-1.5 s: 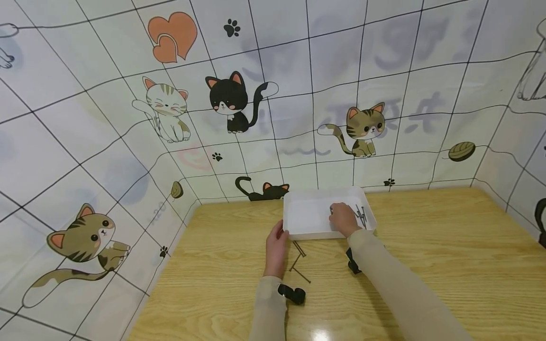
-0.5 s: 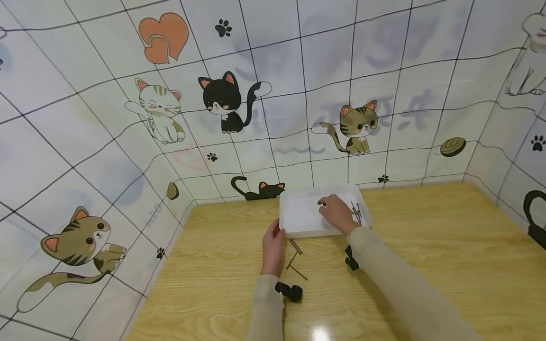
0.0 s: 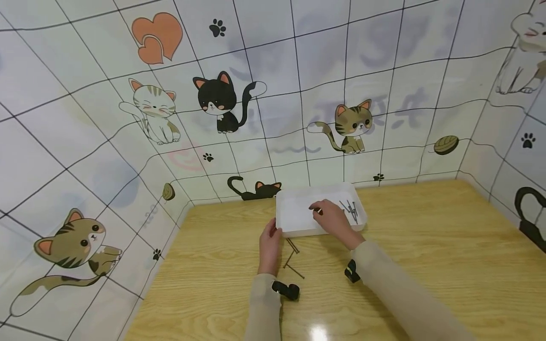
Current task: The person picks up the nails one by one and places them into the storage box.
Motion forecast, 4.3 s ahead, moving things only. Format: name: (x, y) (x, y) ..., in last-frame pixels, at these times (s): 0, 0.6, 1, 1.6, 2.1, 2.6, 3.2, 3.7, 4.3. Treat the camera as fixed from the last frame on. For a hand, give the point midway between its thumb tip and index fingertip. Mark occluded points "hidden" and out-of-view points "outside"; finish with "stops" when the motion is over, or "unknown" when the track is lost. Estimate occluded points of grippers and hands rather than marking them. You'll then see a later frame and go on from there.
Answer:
dark metal nail: (293, 245) (293, 245) (293, 245) (293, 245) (291, 243) (296, 242) (298, 259) (301, 256) (304, 255)
right hand: (315, 211) (307, 238) (304, 250) (296, 258) (295, 263) (300, 264) (302, 268) (301, 263) (308, 255)

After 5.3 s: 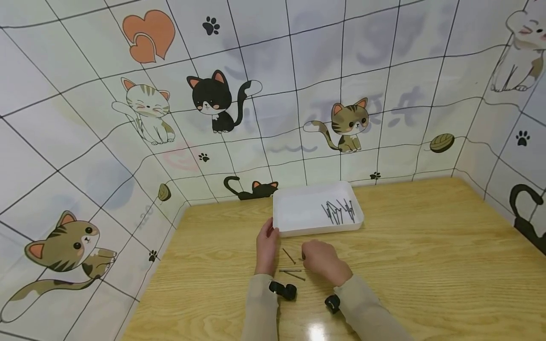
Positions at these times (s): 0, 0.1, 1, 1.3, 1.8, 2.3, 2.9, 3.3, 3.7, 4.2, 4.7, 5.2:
dark metal nail: (302, 259) (302, 258) (308, 221) (315, 213) (317, 213) (319, 214) hidden hidden hidden hidden hidden hidden
right hand: (310, 263) (311, 260) (309, 222) (316, 212) (318, 210) (323, 215) (325, 215) (328, 213) (324, 212) (317, 204) (309, 219) (303, 245)

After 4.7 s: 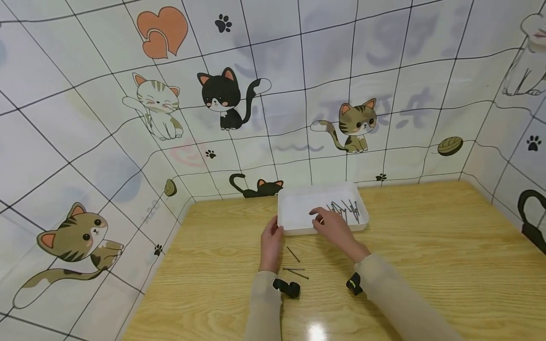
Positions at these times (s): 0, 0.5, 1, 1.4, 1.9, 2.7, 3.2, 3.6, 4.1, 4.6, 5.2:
dark metal nail: (293, 269) (293, 269) (293, 269) (293, 269) (291, 269) (293, 274) (295, 269) (294, 258) (302, 247) (314, 231) (324, 211)
right hand: (314, 218) (308, 244) (301, 255) (298, 265) (299, 271) (305, 276) (304, 272) (301, 261) (304, 246) (316, 230) (325, 209)

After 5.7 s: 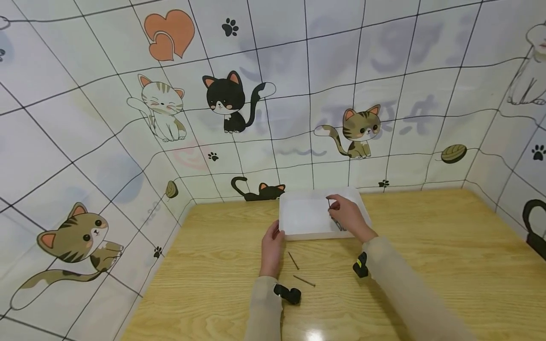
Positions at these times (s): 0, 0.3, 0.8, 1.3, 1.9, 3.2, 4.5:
right hand: (331, 204) (331, 206) (331, 210) (332, 210) (334, 211) (326, 206) (311, 236)

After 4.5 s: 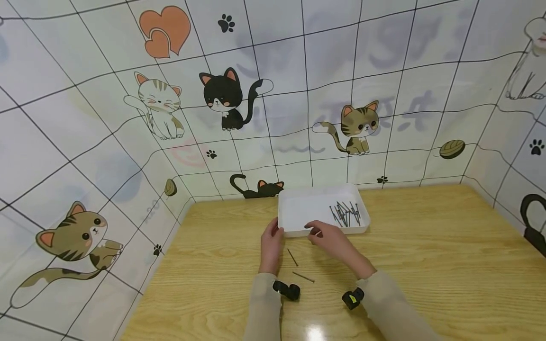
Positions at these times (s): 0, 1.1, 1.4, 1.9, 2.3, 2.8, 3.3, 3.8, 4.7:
dark metal nail: (304, 277) (304, 277) (304, 277) (299, 274) (301, 273) (304, 263) (308, 254) (325, 233) (324, 207)
right hand: (309, 233) (303, 265) (304, 274) (308, 277) (311, 276) unknown

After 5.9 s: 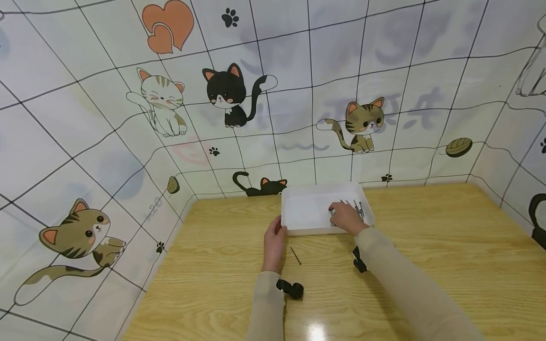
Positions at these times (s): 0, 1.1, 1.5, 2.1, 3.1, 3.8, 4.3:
right hand: (335, 214) (337, 211) (336, 210) (330, 211) (318, 228) (313, 237) (304, 243)

